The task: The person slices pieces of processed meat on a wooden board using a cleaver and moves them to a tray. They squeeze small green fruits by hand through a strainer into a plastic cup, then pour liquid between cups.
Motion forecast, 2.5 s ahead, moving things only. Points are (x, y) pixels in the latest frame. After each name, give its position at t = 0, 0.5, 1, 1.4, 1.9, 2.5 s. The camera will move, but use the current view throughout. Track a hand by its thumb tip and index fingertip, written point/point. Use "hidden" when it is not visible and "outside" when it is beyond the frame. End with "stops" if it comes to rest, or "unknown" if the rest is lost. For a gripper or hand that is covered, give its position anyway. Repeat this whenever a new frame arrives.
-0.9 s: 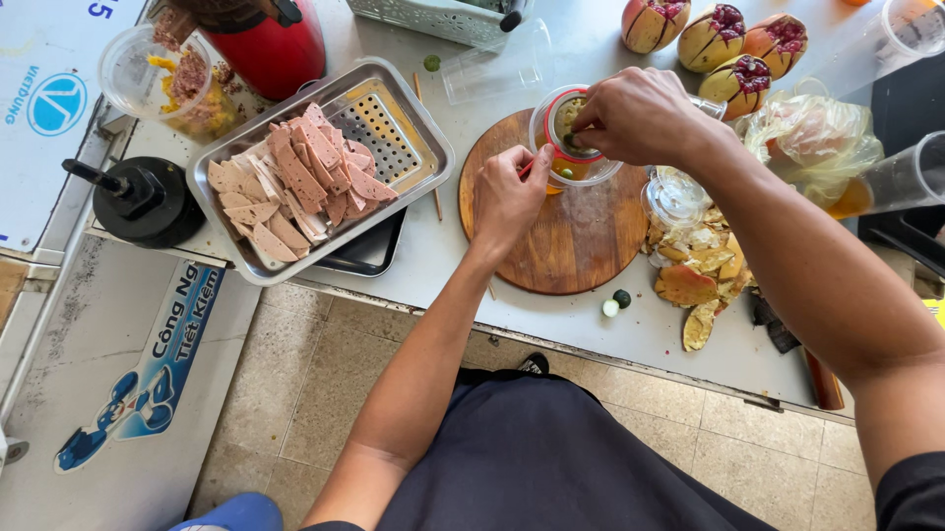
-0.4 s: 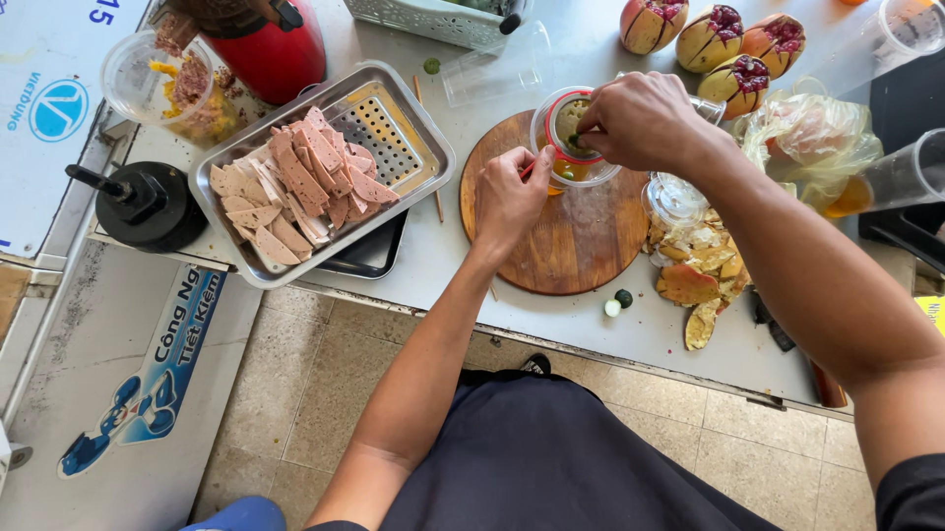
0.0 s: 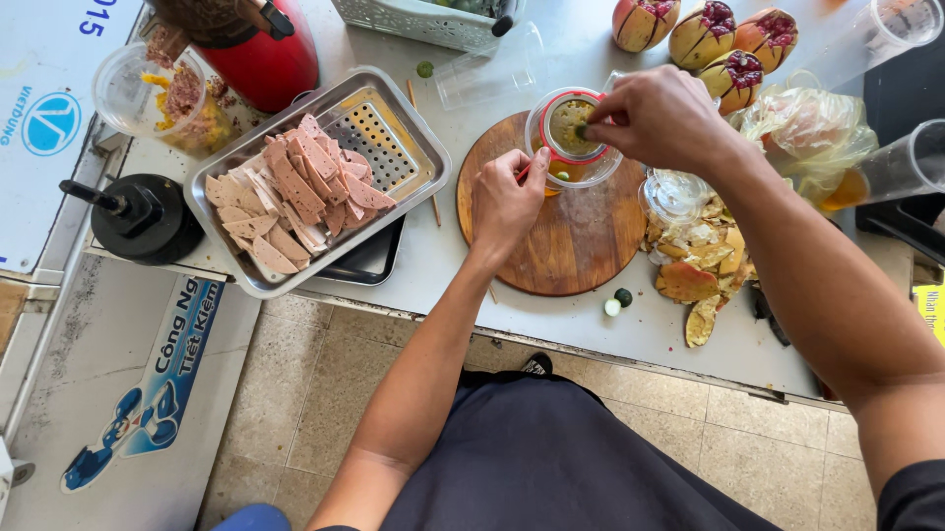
small red-handled strainer: (571, 127) (578, 129) (580, 128) (599, 134) (590, 146) (562, 127)
clear plastic cup with orange juice: (570, 150) (570, 150) (570, 150) (571, 160) (556, 164) (548, 155)
small green citrus half: (583, 131) (622, 132) (542, 152) hidden hidden hidden
left hand: (545, 150)/(538, 178) (545, 151)/(537, 182) (545, 170)/(539, 178) (575, 209)/(541, 121) (589, 197)/(545, 108) (575, 188)/(516, 100)
right hand: (589, 132)/(593, 119) (626, 142)/(637, 134) (572, 197)/(565, 222) (590, 206)/(570, 210) (618, 214)/(595, 219) (612, 185)/(588, 200)

